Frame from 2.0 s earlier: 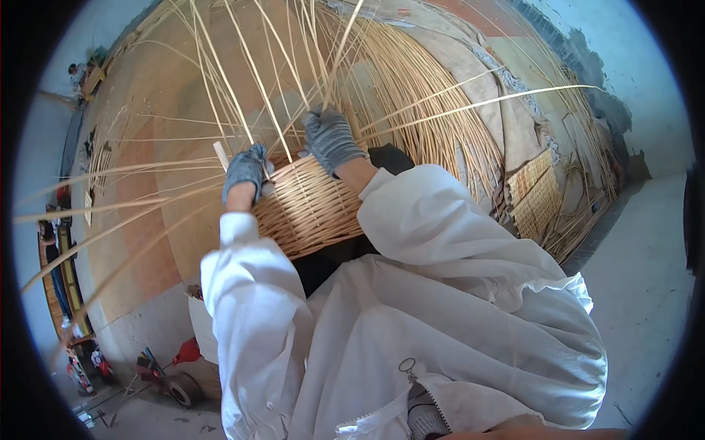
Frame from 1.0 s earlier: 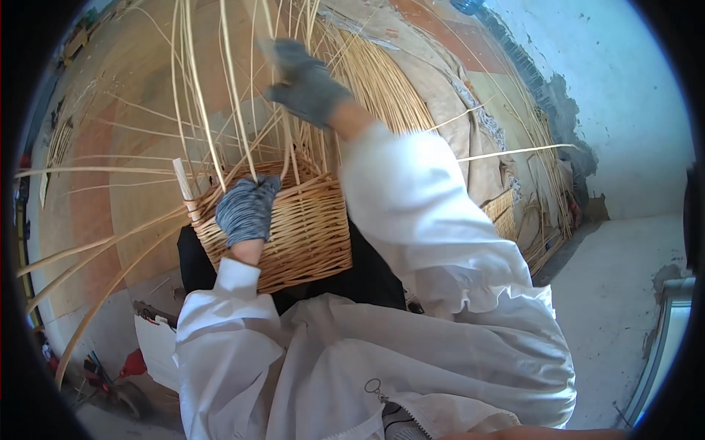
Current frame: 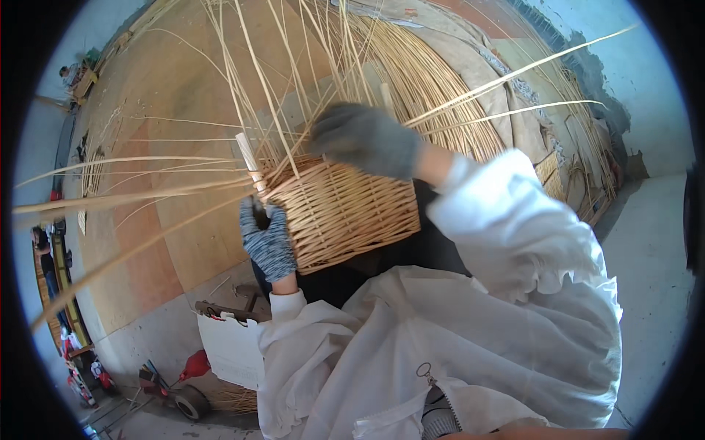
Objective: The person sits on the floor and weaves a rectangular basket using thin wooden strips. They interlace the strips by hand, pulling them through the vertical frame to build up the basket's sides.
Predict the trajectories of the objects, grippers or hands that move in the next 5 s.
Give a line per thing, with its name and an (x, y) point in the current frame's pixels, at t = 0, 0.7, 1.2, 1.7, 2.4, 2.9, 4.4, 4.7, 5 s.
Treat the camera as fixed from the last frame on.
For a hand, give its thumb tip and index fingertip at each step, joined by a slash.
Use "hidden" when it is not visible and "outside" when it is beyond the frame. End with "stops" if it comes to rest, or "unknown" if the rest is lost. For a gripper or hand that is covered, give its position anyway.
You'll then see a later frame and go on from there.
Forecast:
rectangular wicker basket: (339, 209) (345, 210) (350, 202) (334, 206) (355, 201) (344, 205) (329, 196) (351, 191) (347, 197)
left hand: (281, 204)/(258, 195) (295, 205)/(276, 193) (293, 200)/(276, 187) (290, 192)/(270, 189) (317, 159)/(320, 161) (315, 146)/(295, 134) (430, 135)/(407, 132) (504, 152)/(484, 139) (490, 131)/(481, 121)
right hand: (342, 151)/(329, 148) (306, 143)/(304, 136) (403, 160)/(390, 151) (364, 123)/(353, 135) (321, 82)/(313, 67) (411, 107)/(403, 98) (506, 125)/(494, 114) (397, 118)/(388, 105) (397, 122)/(390, 124)

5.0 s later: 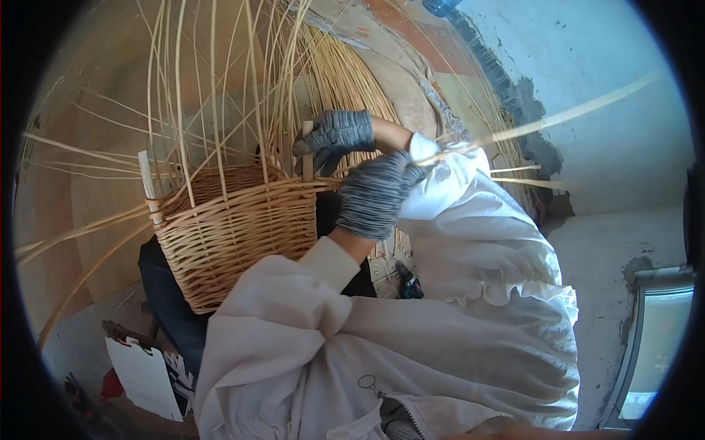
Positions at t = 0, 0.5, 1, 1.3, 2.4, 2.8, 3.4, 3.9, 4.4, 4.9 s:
rectangular wicker basket: (240, 236) (260, 232) (260, 238) (242, 222) (246, 237) (231, 240) (224, 247) (239, 233) (256, 244) (258, 228)
left hand: (408, 173)/(399, 161) (284, 102)/(276, 93) (197, 233)/(179, 225) (180, 213)/(168, 201) (194, 205)/(187, 193) (185, 193)/(181, 197) (110, 373)/(87, 347) (190, 171)/(175, 156) (217, 164)/(193, 151) (240, 165)/(227, 176)
right hand: (302, 153)/(295, 154) (286, 167)/(303, 163) (321, 144)/(329, 139) (111, 267)/(106, 241) (254, 162)/(261, 153) (195, 89)/(199, 67) (285, 125)/(274, 136) (286, 140)/(276, 142) (249, 228)/(250, 221) (254, 72)/(259, 51)

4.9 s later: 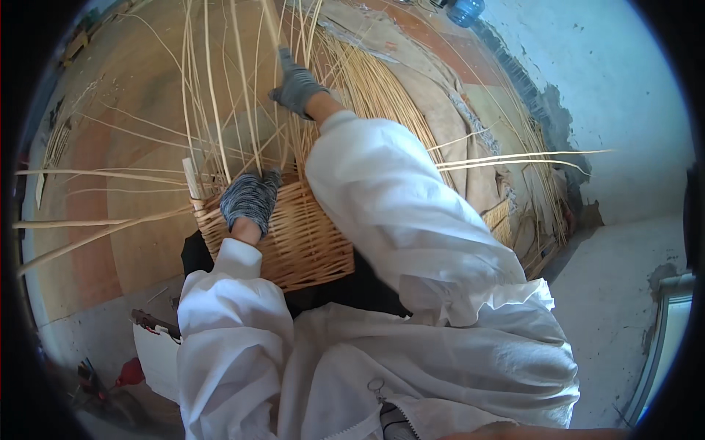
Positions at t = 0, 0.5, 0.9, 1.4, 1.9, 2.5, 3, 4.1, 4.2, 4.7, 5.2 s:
rectangular wicker basket: (289, 233) (270, 247) (273, 248) (273, 244) (253, 251) (282, 241) (287, 237) (287, 237) (287, 236) (258, 243) (265, 241)
left hand: (271, 177)/(260, 187) (214, 243)/(186, 233) (222, 229)/(204, 218) (222, 225)/(200, 212) (221, 228)/(196, 217) (254, 192)/(245, 190) (251, 206)/(246, 194) (281, 220)/(253, 205) (239, 213)/(218, 202) (212, 213)/(197, 204) (214, 200)/(215, 196)
right hand: (279, 93)/(282, 74) (311, 179)/(304, 181) (220, 150)/(219, 143) (312, 189)/(290, 183) (247, 150)/(256, 153) (304, 147)/(293, 148) (328, 137)/(322, 130) (423, 130)/(424, 121) (335, 172)/(334, 160) (187, 212)/(191, 201) (246, 141)/(248, 136)

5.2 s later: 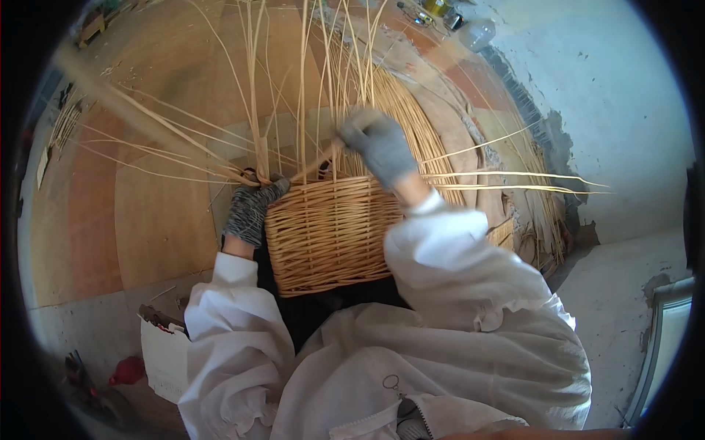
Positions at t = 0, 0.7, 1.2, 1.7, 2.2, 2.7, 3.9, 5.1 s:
rectangular wicker basket: (331, 231) (343, 236) (355, 230) (334, 232) (370, 236) (306, 231) (332, 241) (336, 232)
left hand: (285, 181)/(281, 178) (269, 253)/(240, 226) (317, 121)/(295, 99) (348, 166)/(328, 166) (379, 196)/(342, 161) (271, 157)/(262, 153) (280, 207)/(265, 192) (298, 194)/(304, 174)
right hand: (340, 130)/(339, 126) (411, 161)/(398, 163) (398, 154)/(396, 161) (376, 75)/(383, 64) (481, 177)/(471, 187) (284, 78)/(294, 85) (398, 172)/(392, 186) (410, 137)/(419, 114)

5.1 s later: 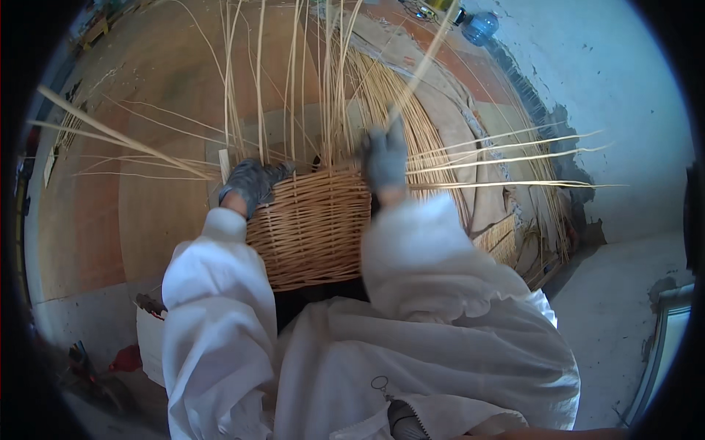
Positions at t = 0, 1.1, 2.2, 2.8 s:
rectangular wicker basket: (311, 225) (311, 217) (308, 213) (336, 218)
left hand: (272, 188)/(278, 169) (374, 194)/(352, 166) (419, 166)/(414, 160) (371, 144)/(368, 113)
right hand: (373, 125)/(385, 102) (434, 155)/(431, 157) (374, 158)/(370, 156) (386, 162)/(392, 161)

